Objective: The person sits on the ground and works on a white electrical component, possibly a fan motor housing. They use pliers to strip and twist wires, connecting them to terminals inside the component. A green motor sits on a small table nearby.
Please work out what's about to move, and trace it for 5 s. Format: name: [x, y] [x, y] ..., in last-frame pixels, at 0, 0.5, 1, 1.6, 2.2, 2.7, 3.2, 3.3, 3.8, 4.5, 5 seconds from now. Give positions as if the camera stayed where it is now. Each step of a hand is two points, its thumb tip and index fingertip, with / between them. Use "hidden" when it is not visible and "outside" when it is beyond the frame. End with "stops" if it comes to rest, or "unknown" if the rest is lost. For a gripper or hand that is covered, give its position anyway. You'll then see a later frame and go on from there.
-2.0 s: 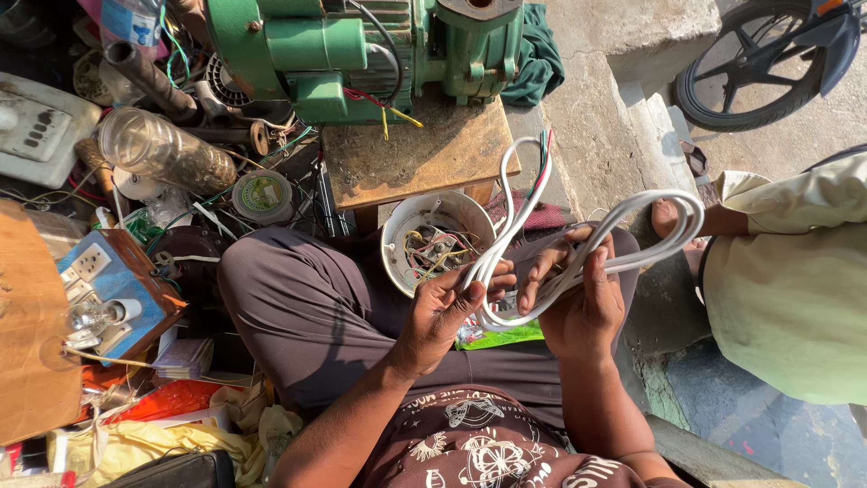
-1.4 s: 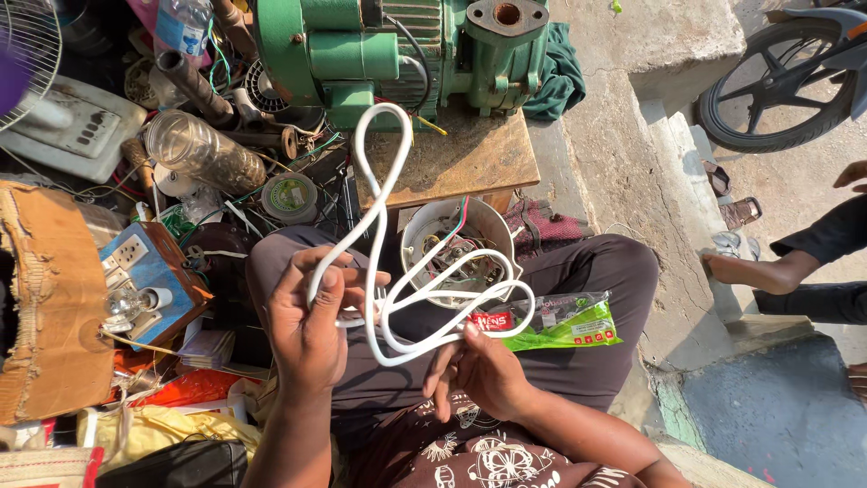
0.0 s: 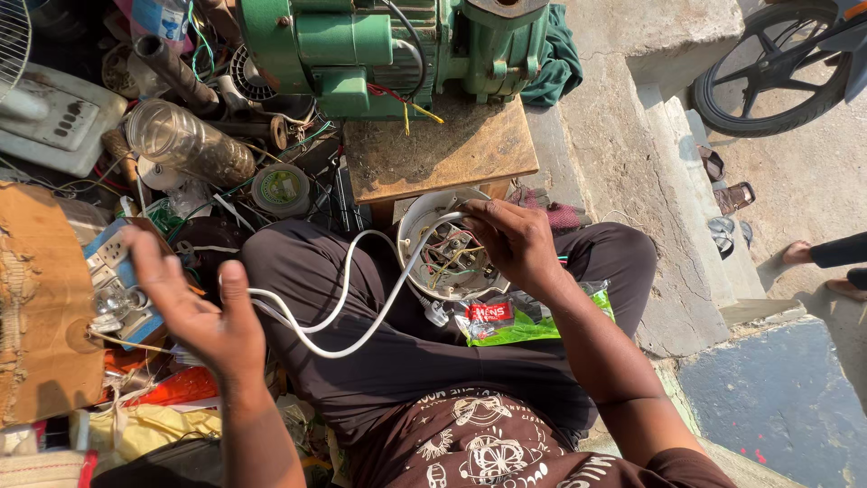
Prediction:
white power cord: [332, 319] [304, 289] [320, 283] [305, 258] [308, 255] [317, 260] [314, 262] [310, 256] [307, 241] [299, 248] [316, 235]
left hand: [236, 274]/[147, 250] [382, 223]/[399, 224] [437, 251]/[440, 236] [426, 225]/[431, 211] [436, 225]/[426, 212] [420, 208]/[424, 233] [422, 218]/[417, 247] [416, 218]/[407, 245] [454, 288]/[434, 237] [407, 270]/[393, 217] [437, 262]/[434, 249]
right hand: [470, 220]/[468, 205] [461, 239]/[468, 228] [437, 226]/[450, 220] [454, 232]/[455, 211] [446, 251]/[452, 227] [447, 241]/[446, 221] [444, 261]/[441, 249] [443, 269]/[437, 256] [482, 237]/[485, 250] [487, 228]/[503, 245] [484, 253]/[517, 257]

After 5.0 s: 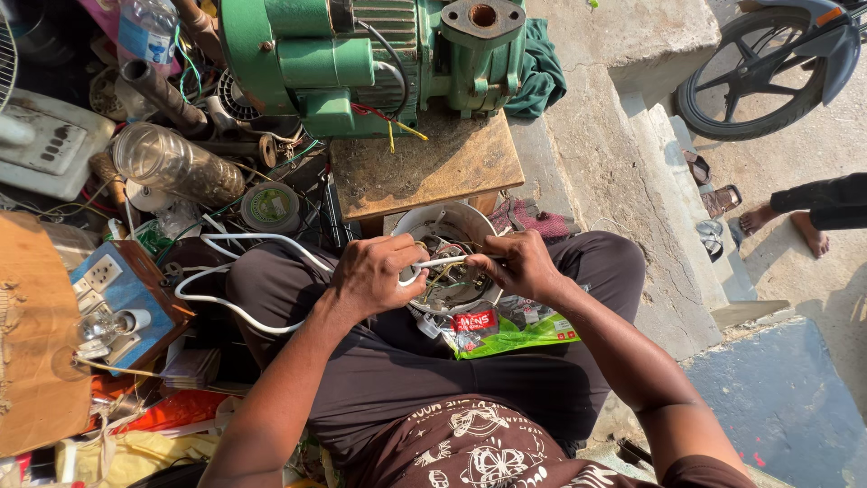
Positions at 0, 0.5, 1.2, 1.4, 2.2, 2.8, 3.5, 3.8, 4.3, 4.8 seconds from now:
white power cord: [301, 251] [345, 261] [330, 259] [299, 233] [325, 262] [332, 259] stops
pliers with pink handles: hidden hidden hidden hidden [668, 192] [668, 192] [730, 256] [584, 268] [519, 324] [493, 360]
red screwdriver: hidden hidden hidden hidden [707, 186] [707, 186] [692, 220] [603, 246] [503, 298] [467, 343]
left hand: [422, 272]/[418, 260] [356, 252]/[330, 270] [329, 245]/[322, 228] [382, 249]/[375, 231] [409, 247]/[407, 224] [425, 242]/[426, 229] [474, 252]/[480, 234] [476, 258]/[484, 240] [483, 273]/[490, 260] [454, 237]/[460, 222]
right hand: [469, 262]/[501, 264] [531, 208]/[543, 229] [455, 250]/[474, 251] [452, 252]/[466, 252] [466, 242]/[469, 234] [525, 242]/[532, 217] [673, 233]/[667, 215] [534, 277]/[511, 248] [486, 296]/[473, 277] [476, 388]/[464, 366]

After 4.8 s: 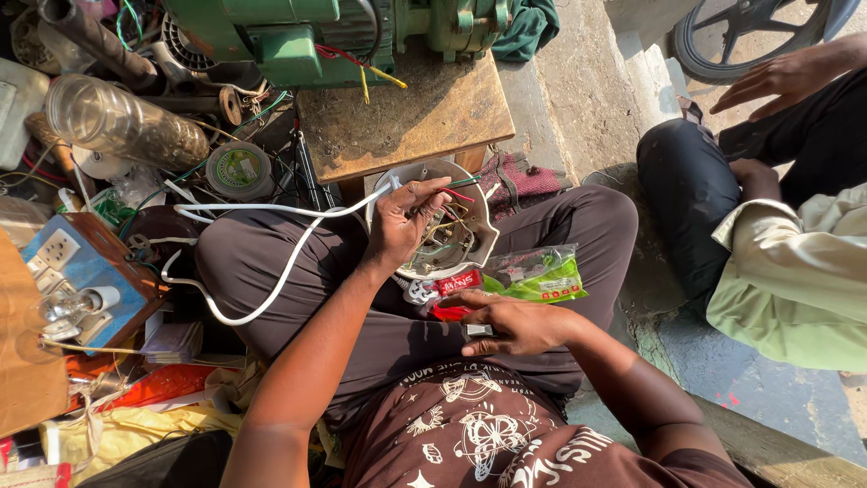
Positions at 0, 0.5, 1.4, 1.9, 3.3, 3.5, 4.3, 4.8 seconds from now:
pliers with pink handles: [485, 328] [474, 335] [492, 199] [490, 195] [486, 197] [494, 195] [497, 201] [489, 200]
red screwdriver: [458, 312] [474, 283] [487, 287] stops
left hand: [442, 199]/[448, 183] [429, 190]/[425, 185] [432, 193]/[435, 179] [440, 197]/[439, 174] [445, 207]/[450, 189] [445, 218]/[454, 194] [444, 193]/[454, 166] [454, 198]/[451, 190]
right hand: [467, 357]/[455, 335] [497, 343]/[494, 319] [497, 238]/[491, 200] [489, 230]/[489, 197] [496, 218]/[492, 197] [496, 218]/[495, 195] [512, 231]/[500, 205] [487, 222]/[490, 197]

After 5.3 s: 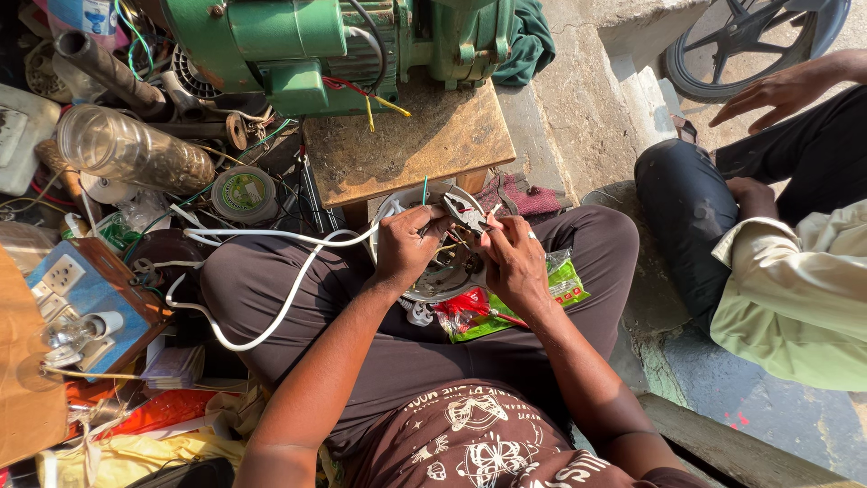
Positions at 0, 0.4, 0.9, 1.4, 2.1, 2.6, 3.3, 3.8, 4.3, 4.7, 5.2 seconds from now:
pliers with pink handles: [485, 225] [490, 225] [488, 241] [484, 211] [497, 155] [489, 219] [470, 219] [463, 218] [472, 229] [473, 238] [469, 237]
left hand: [451, 221]/[450, 210] [465, 226]/[447, 228] [462, 241]/[433, 250] [455, 219]/[421, 238] [409, 211]/[403, 200] [408, 214]/[400, 201] [427, 217]/[428, 211] [425, 209]/[423, 200] [455, 235]/[434, 226] [452, 245]/[433, 231] [451, 241]/[428, 232]
right hand: [484, 246]/[486, 222] [494, 244]/[493, 229] [494, 271]/[480, 256] [476, 254]/[467, 234] [507, 185]/[504, 159] [502, 245]/[490, 218] [479, 241]/[470, 223] [473, 237]/[467, 219] [491, 259]/[468, 233] [486, 255]/[468, 232] [492, 265]/[466, 233]

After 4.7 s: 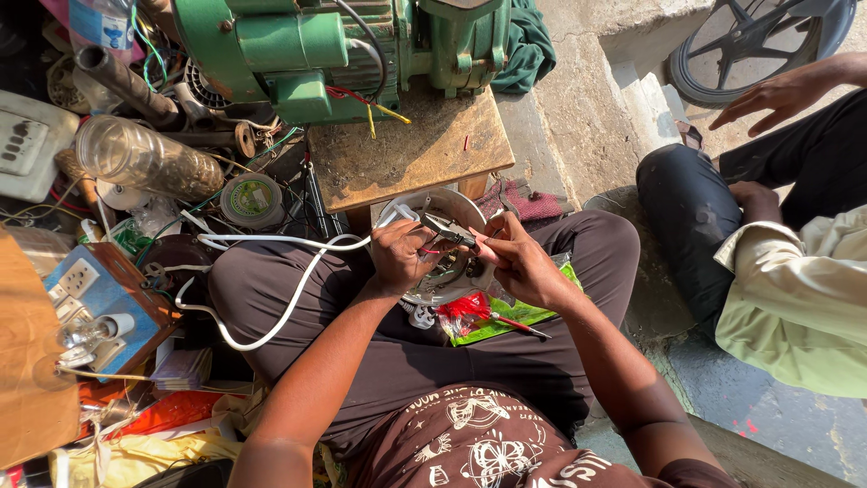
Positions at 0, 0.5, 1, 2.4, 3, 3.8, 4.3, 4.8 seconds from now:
pliers with pink handles: [471, 241] [468, 241] [480, 195] [453, 145] stops
left hand: [452, 248]/[433, 235] [450, 245]/[428, 236] [438, 213]/[402, 235] [427, 222]/[427, 209] [431, 221]/[429, 211] [432, 222]/[431, 210] [436, 225]/[434, 216] [440, 225]/[438, 216]
right hand: [485, 258]/[468, 236] [492, 268]/[466, 237] [492, 218]/[486, 198] [446, 226]/[440, 212] [448, 220]/[447, 210] [441, 232]/[445, 229] [460, 215]/[455, 234] [458, 219]/[456, 229]

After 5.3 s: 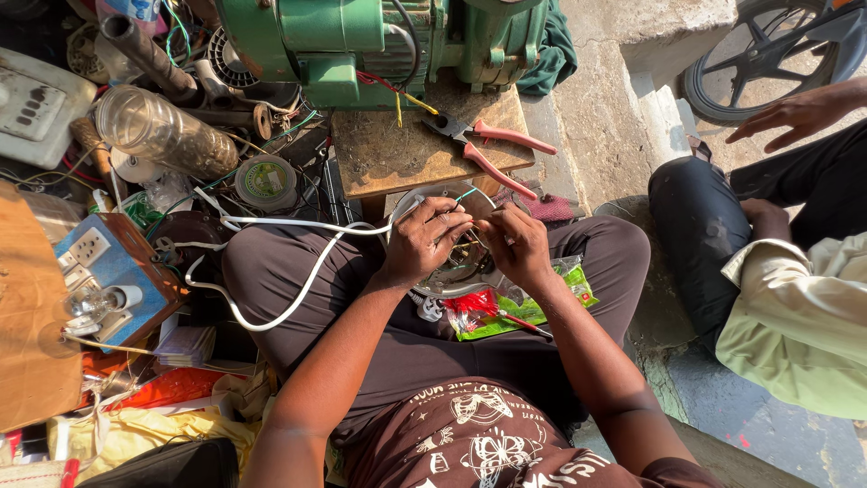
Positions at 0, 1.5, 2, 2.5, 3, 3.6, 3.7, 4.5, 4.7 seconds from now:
left hand: [470, 227]/[468, 218] [468, 231]/[473, 224] [466, 233]/[470, 228] [464, 229]/[468, 224] [466, 227]/[458, 218] [445, 212]/[435, 201] [443, 212]/[430, 191] [465, 232]/[463, 222] [464, 231]/[461, 222]
right hand: [483, 224]/[491, 223] [489, 236]/[491, 231] [485, 240]/[483, 230] [485, 227]/[484, 220] [488, 228]/[485, 222] [471, 245]/[469, 237] [467, 252]/[463, 245] [485, 237]/[482, 220] [482, 227]/[482, 234]

